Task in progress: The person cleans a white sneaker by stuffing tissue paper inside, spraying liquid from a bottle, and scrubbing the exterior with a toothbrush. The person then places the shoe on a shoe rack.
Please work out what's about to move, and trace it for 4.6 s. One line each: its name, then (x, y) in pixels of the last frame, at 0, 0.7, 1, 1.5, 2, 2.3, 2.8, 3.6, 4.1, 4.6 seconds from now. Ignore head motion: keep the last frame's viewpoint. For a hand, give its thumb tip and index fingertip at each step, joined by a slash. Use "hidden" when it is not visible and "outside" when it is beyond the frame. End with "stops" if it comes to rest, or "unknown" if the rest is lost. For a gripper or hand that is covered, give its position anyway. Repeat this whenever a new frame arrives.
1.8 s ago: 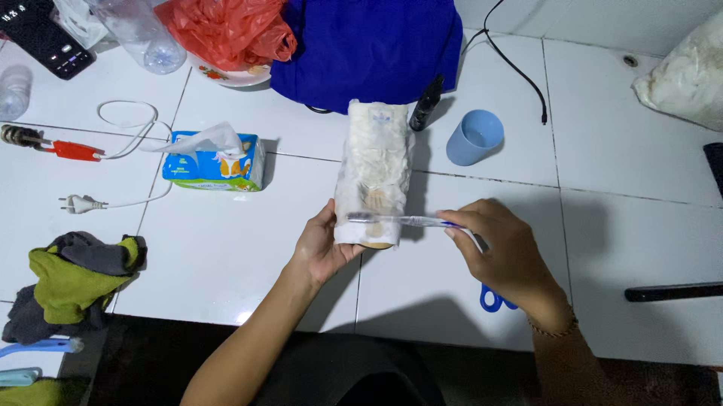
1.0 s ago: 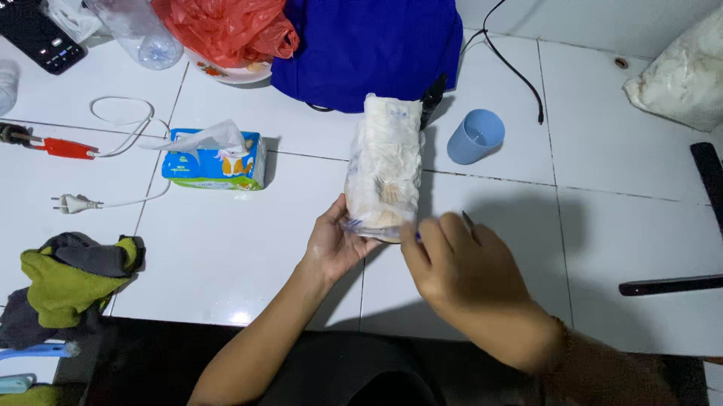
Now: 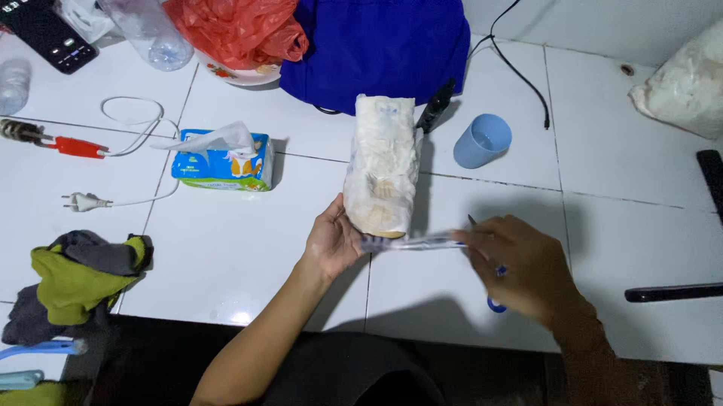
white sneaker covered in tissue: (382, 167) (375, 165) (375, 166) (375, 170) (372, 167) (372, 168) (372, 165) (365, 164) stops
clear and purple toothbrush: (425, 241) (437, 236) (478, 207) (508, 146) (552, 171) (435, 230) (430, 227) (439, 215) (444, 210) (445, 208)
right hand: (467, 251)/(457, 243) (453, 241)/(451, 230) (485, 219)/(482, 212) (525, 154)/(523, 160) (577, 190)/(575, 185) (451, 245)/(450, 233) (441, 238)/(442, 228) (458, 212)/(455, 207) (464, 206)/(461, 200) (467, 207)/(464, 200)

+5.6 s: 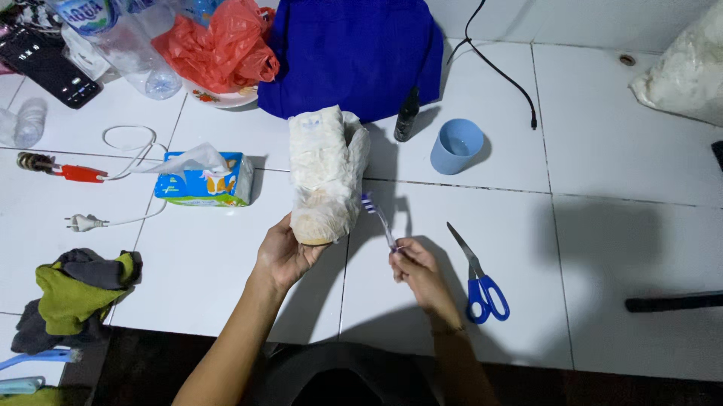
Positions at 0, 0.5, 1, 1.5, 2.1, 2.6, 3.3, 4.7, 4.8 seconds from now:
white sneaker covered in tissue: (325, 176) (338, 193) stops
clear and purple toothbrush: (385, 229) (479, 162) (475, 142) (407, 211) (382, 223) (402, 219) (469, 150) (375, 219) (382, 218)
left hand: (298, 212)/(321, 212) (308, 224)/(333, 228) (313, 229)/(340, 232) (310, 232)/(337, 234) (311, 228)/(338, 231) stops
right hand: (397, 261)/(396, 252) (492, 193)/(496, 188) (488, 170)/(490, 165) (426, 221)/(421, 213) (406, 227)/(400, 222) (422, 227)/(415, 221) (484, 159)/(483, 165) (406, 223)/(395, 219) (412, 223)/(402, 217)

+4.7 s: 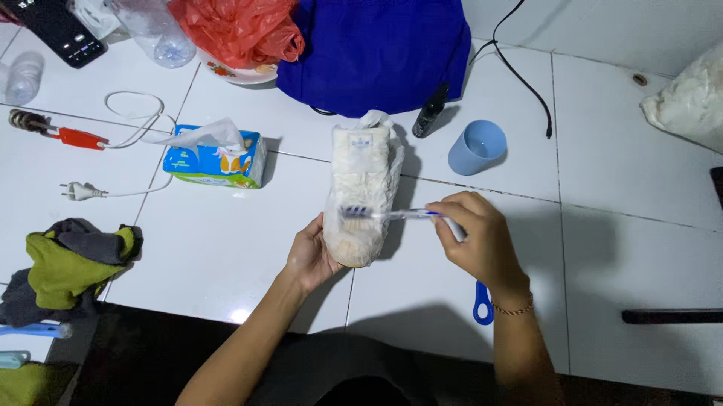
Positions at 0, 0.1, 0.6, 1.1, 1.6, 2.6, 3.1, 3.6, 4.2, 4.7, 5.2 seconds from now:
clear and purple toothbrush: (406, 214) (413, 215) (410, 216) (461, 180) (408, 235) stops
right hand: (437, 222)/(427, 217) (444, 222)/(435, 215) (438, 227)/(431, 220) (475, 207)/(478, 198) (394, 221)/(400, 221) (352, 216)/(363, 207) (354, 209)/(363, 209) (355, 211)/(358, 211) (356, 205)/(359, 203) (356, 206)/(363, 206) (356, 210)/(362, 209)

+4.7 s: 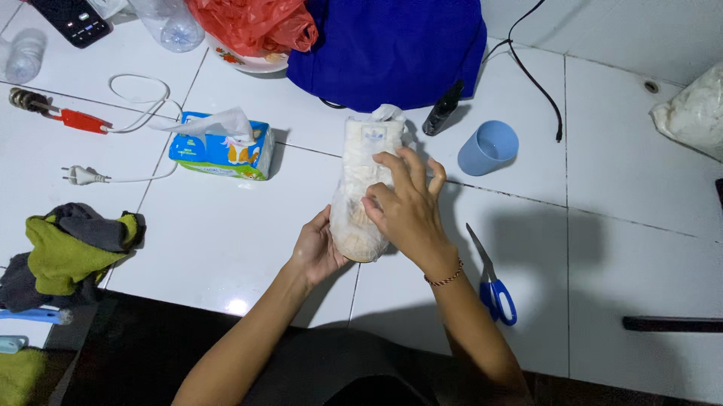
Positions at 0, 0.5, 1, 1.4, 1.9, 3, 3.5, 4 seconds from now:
clear and purple toothbrush: (419, 234) (419, 234) (419, 234) (419, 234) (419, 234) (419, 234) (419, 234) (456, 217)
right hand: (369, 204)/(376, 204) (368, 208)/(375, 207) (369, 215)/(373, 213) (390, 200)/(362, 206) (379, 205)/(367, 219) (420, 204)/(391, 198) (430, 240)/(439, 231) (449, 240)/(462, 235)

